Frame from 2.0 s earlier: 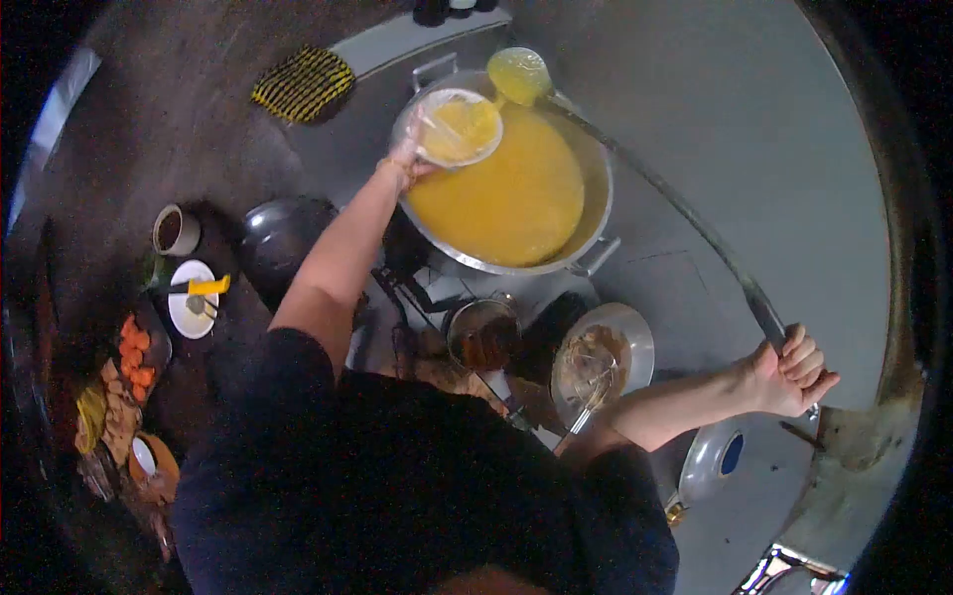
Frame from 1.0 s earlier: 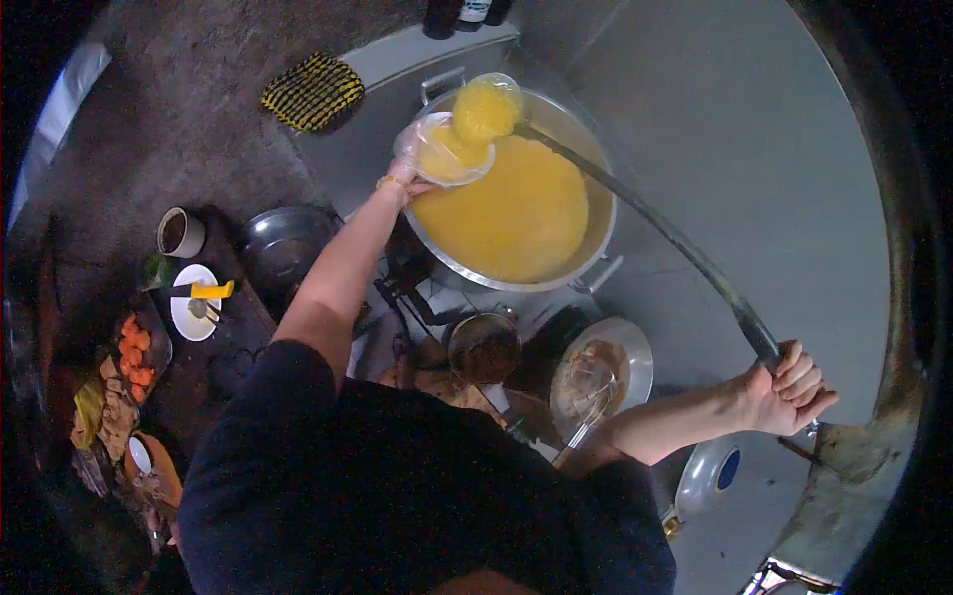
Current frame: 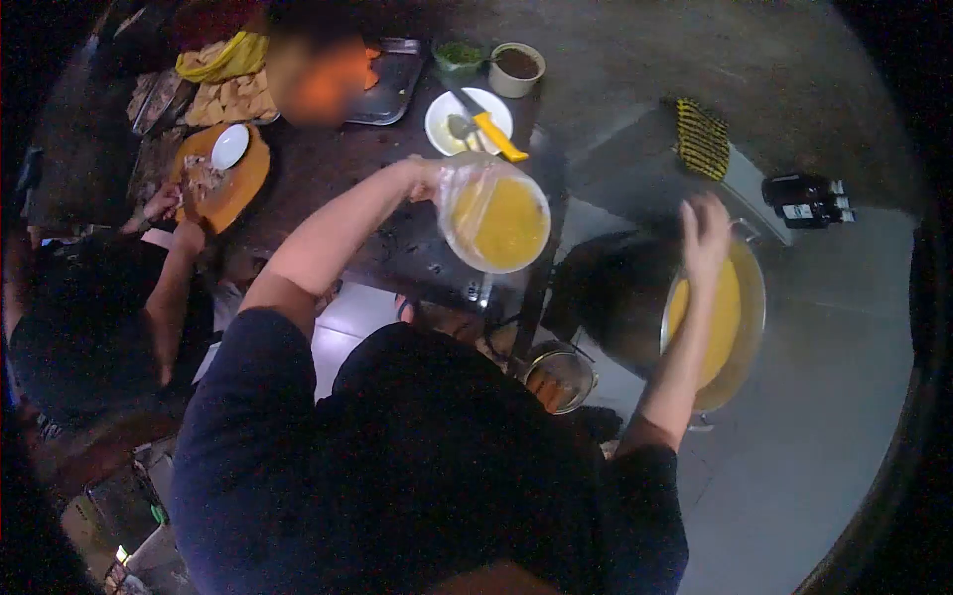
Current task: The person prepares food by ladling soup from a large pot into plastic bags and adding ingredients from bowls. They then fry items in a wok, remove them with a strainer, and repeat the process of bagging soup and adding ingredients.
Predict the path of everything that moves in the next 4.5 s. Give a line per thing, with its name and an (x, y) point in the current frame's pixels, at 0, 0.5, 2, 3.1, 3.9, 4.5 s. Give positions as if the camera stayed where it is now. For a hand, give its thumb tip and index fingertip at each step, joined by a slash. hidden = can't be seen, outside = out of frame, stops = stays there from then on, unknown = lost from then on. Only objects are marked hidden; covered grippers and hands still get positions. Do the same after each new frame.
long metal ladle: (740, 355) (639, 282) hidden hidden hidden hidden
white serving bowl: (497, 219) (390, 242) (349, 221) stops
clear plastic bag: (490, 216) (371, 240) (327, 213) (330, 206) (307, 235) (218, 464)
left hand: (486, 174)/(491, 191) (355, 216)/(369, 228) (322, 213)/(317, 192) (325, 218)/(330, 213) (264, 259)/(282, 240) (207, 466)/(218, 454)
right hand: (686, 202)/(696, 194) (331, 187)/(339, 192) (337, 204)/(316, 193) (339, 184)/(344, 188) (316, 221)/(319, 225) (219, 451)/(206, 445)

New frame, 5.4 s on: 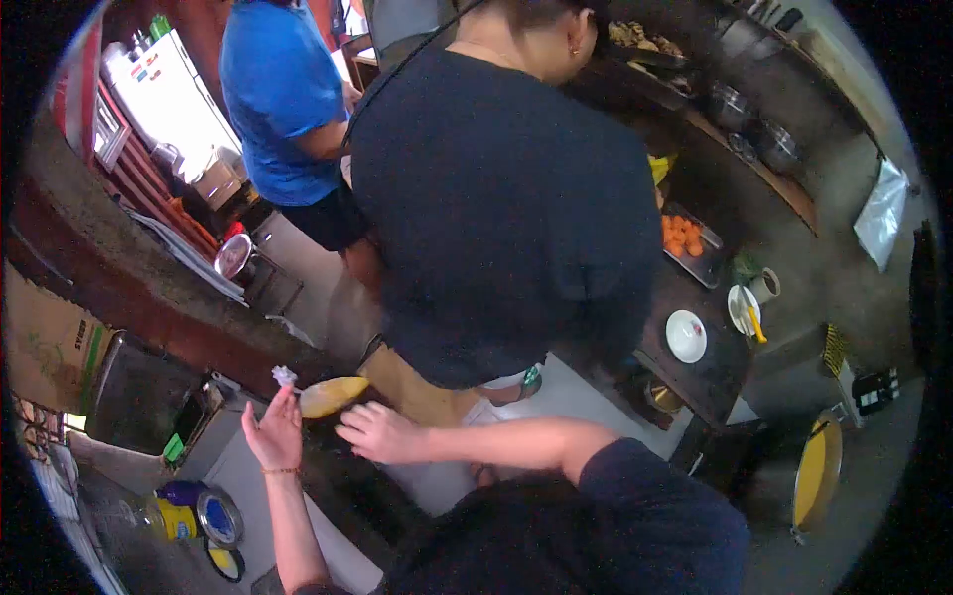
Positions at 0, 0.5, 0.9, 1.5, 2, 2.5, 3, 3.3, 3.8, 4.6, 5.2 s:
clear plastic bag: (328, 396) (253, 282) (231, 192) (254, 173) hidden hidden hidden hidden hidden hidden hidden
left hand: (246, 398)/(286, 384) (177, 275)/(209, 249) (159, 165)/(195, 149) (220, 170)/(245, 161) (319, 204)/(331, 198) (600, 500)/(594, 491) (590, 491)/(582, 487) (528, 464)/(518, 464) (554, 488)/(545, 487) (524, 549)/(515, 543) (513, 530)/(503, 523)
right hand: (360, 447)/(344, 428) (661, 432)/(657, 438) (621, 448)/(621, 454) (587, 434)/(580, 446) (590, 489)/(589, 493) outside outside outside outside outside outside

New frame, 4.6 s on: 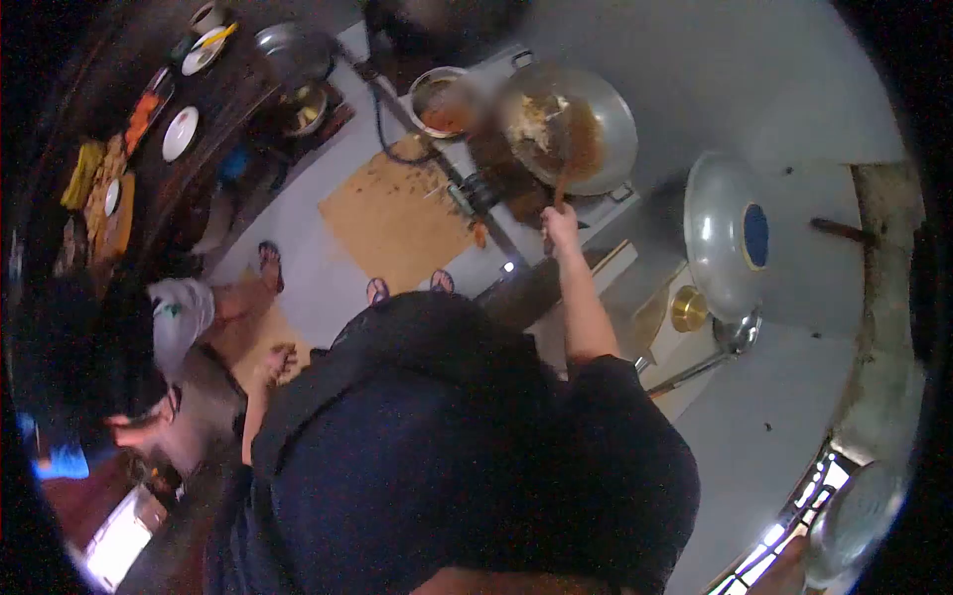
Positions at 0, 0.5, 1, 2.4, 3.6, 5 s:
left hand: (293, 339)/(294, 343) (280, 342)/(282, 346) (266, 352)/(270, 356) (285, 339)/(286, 341) (288, 354)/(290, 357) (294, 341)/(295, 344)
right hand: (547, 206)/(552, 201) (538, 233)/(542, 229) (541, 196)/(544, 204) (546, 198)/(551, 205) (552, 195)/(556, 202) (549, 203)/(555, 204)

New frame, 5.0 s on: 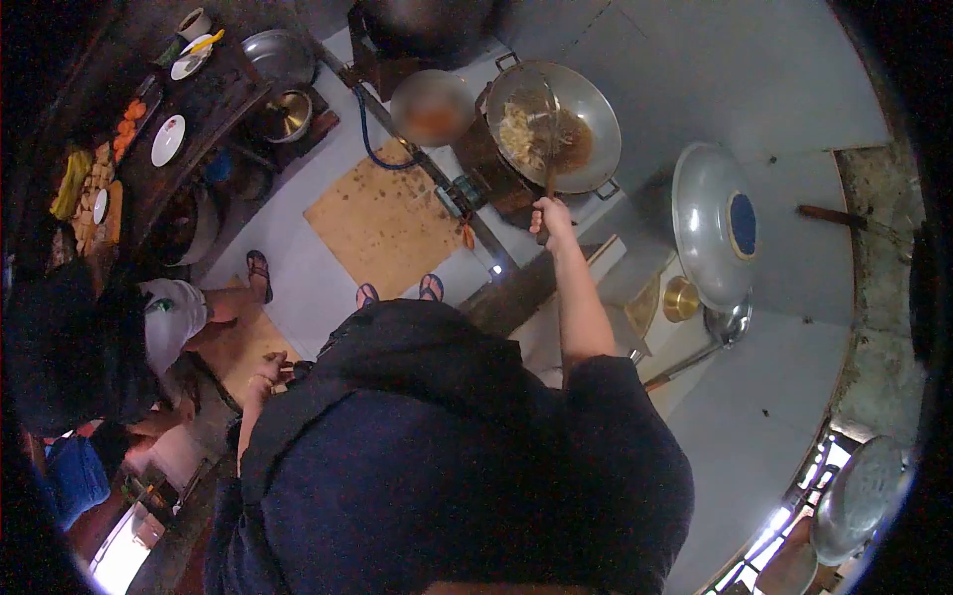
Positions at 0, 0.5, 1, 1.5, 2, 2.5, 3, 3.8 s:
wire strainer with wooden handle: (549, 155) (546, 161) (588, 169) (541, 147) (587, 163) (553, 154) (563, 170) (536, 152)
right hand: (538, 199)/(543, 199) (538, 228)/(545, 215) (565, 203)/(565, 209) (526, 191)/(531, 189) (560, 205)/(567, 201) (537, 199)/(543, 200) (549, 228)/(556, 220) (527, 176)/(515, 179)

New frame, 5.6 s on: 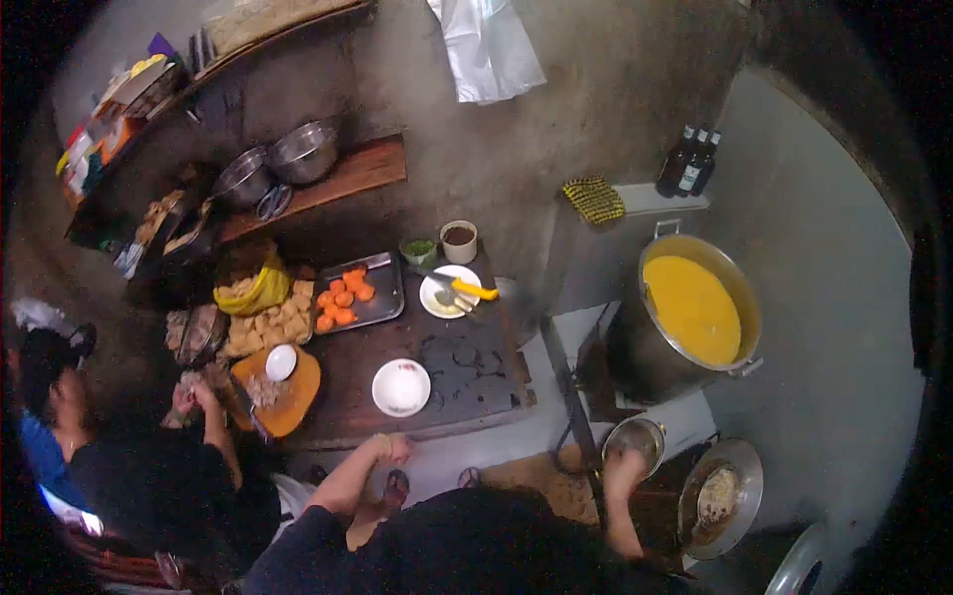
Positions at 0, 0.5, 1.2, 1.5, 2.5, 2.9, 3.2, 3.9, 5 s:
white serving bowl: (401, 388) (401, 388) (401, 388) (401, 388) (401, 388) (401, 388) (401, 388) (401, 388) (438, 289)
clear plastic bag: hidden (518, 36) (408, 279) (375, 310) (373, 278) (417, 261) (389, 274) (384, 336) (431, 282)
clear plastic bag: hidden hidden (423, 315) (386, 336) (388, 303) (350, 321) (332, 295) (342, 302) (342, 302)
left hand: (419, 454)/(418, 458) (454, 152)/(460, 148) (389, 247)/(389, 239) (342, 283)/(344, 290) (359, 263)/(363, 264) (308, 308)/(305, 321) (344, 283)/(339, 283) (340, 338)/(339, 339) (446, 302)/(441, 262)
right hand: (617, 453)/(630, 444) (526, 54)/(540, 53) (402, 228)/(397, 222) (389, 274)/(391, 272) (368, 247)/(375, 247) (447, 249)/(450, 252) (400, 266)/(404, 261) (395, 299)/(402, 293) (470, 302)/(479, 272)

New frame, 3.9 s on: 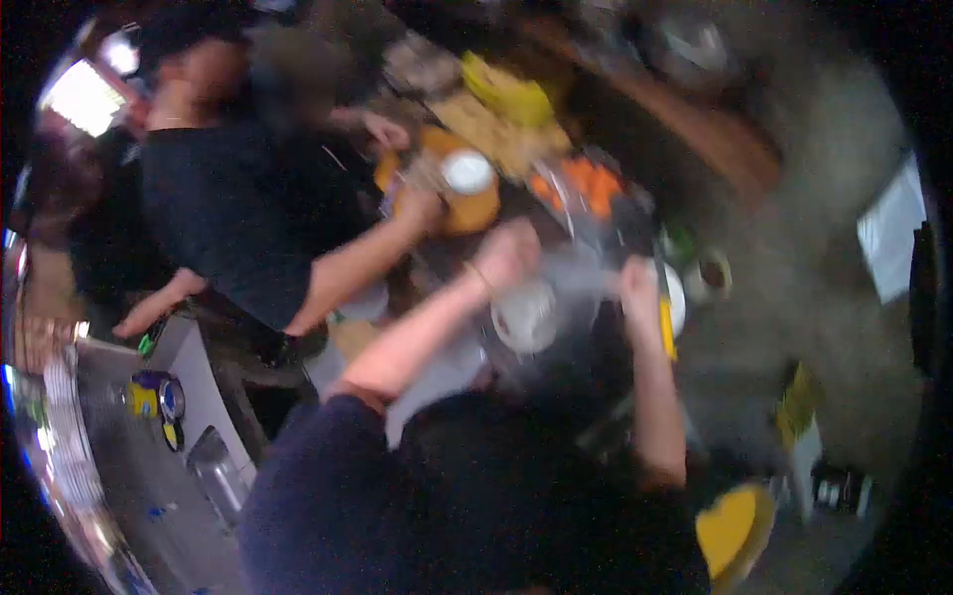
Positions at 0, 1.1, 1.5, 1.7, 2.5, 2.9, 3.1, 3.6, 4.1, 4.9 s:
long metal ladle: (715, 510) (715, 510) (715, 510) (715, 510) (715, 510) (715, 510) (722, 514) (739, 524) outside outside
white serving bowl: (526, 315) (651, 341) (639, 330) (620, 302) (670, 335) (703, 376) (707, 365) (711, 366) (759, 420) (778, 444)
clear plastic bag: (566, 297) (656, 325) (637, 331) (623, 299) (666, 329) (697, 373) (706, 372) (718, 380) (761, 426) (775, 437)
left hand: (531, 253)/(529, 252) (640, 356)/(684, 331) (598, 372)/(603, 364) (602, 308)/(603, 305) (652, 304)/(658, 304) (708, 349)/(711, 353) (722, 362)/(724, 356) (742, 367)/(731, 363) (778, 425)/(771, 415) (801, 421)/(784, 426)
right hand: (615, 277)/(626, 281) (651, 383)/(689, 377) (637, 363)/(635, 362) (620, 340)/(616, 346) (651, 322)/(667, 322) (734, 447)/(753, 450) (726, 505)/(735, 511) (755, 514)/(750, 518) outside outside

